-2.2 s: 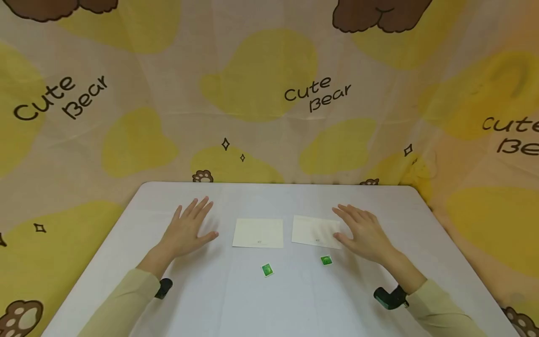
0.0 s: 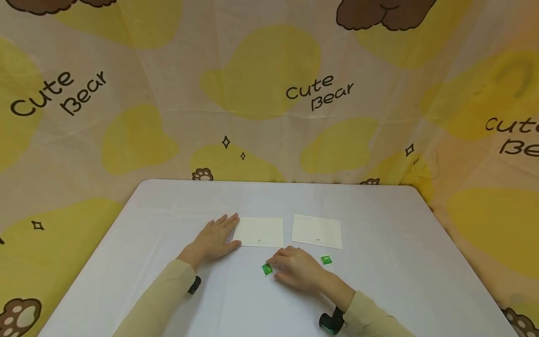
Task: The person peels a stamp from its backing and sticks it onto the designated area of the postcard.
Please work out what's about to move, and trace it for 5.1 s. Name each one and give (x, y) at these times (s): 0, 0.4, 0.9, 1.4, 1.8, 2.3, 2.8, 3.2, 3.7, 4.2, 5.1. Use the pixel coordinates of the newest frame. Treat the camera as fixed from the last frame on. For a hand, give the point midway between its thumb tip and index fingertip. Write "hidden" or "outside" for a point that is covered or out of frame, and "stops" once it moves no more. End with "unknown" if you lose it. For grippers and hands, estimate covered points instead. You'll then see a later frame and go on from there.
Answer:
green postage stamp: (267, 269) (267, 269) (267, 269) (268, 269) (267, 268) (266, 265) (273, 254) (279, 244) stops
right hand: (268, 270) (266, 271) (266, 272) (266, 270) (265, 269) (265, 264) (272, 254) (278, 245) (279, 240) (278, 238) (280, 234)

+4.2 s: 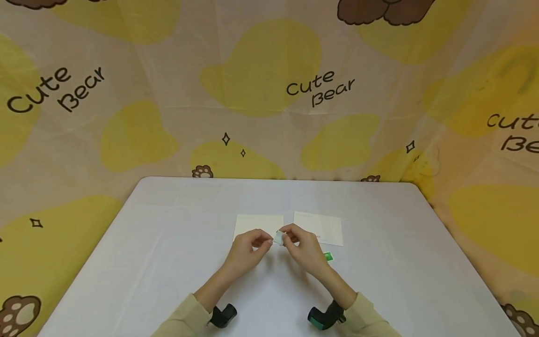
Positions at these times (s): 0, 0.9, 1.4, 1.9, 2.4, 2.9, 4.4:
right hand: (278, 236) (281, 232) (279, 239) (275, 243) (276, 244) (277, 244) (287, 242)

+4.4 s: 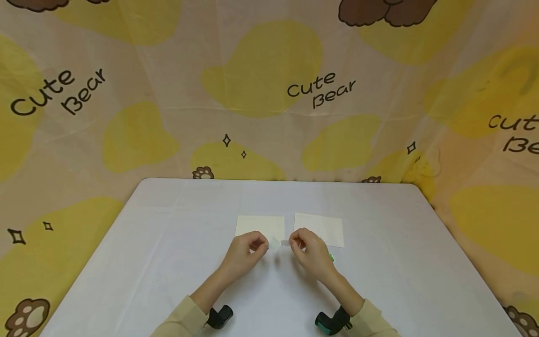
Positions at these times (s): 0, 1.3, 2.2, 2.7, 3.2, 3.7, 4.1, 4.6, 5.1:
small translucent stamp backing: (286, 242) (280, 263) stops
right hand: (288, 243) (282, 261) (278, 240) (276, 243) (276, 244) (278, 242) (274, 245) (274, 247) (281, 243)

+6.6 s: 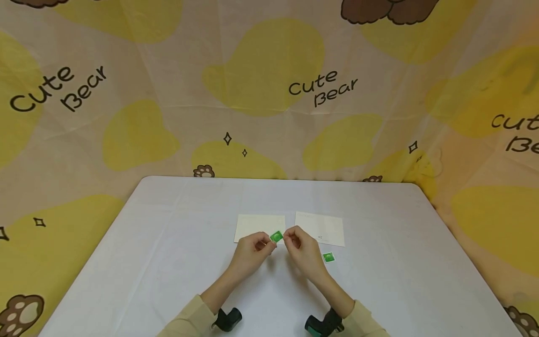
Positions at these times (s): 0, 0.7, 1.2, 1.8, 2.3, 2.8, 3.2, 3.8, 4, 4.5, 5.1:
green postage stamp: (276, 237) (277, 239) (282, 238) (287, 237) (287, 237) (287, 238) (287, 237) (287, 230) (286, 227) (283, 221) (280, 220)
left hand: (271, 247) (274, 251) (263, 247) (246, 232) (243, 228) (242, 228) unknown
right hand: (281, 239) (280, 236) (286, 236) (291, 235) (291, 235) (291, 236) (291, 235) (291, 228) (290, 225) (285, 218) (282, 216)

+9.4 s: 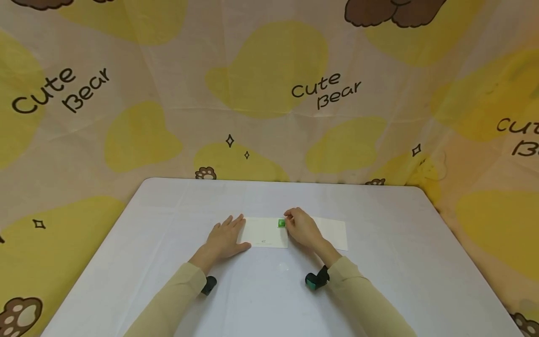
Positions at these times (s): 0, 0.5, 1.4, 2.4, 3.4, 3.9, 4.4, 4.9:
right hand: (283, 219) (281, 224) (276, 233) (277, 234) (281, 234) unknown

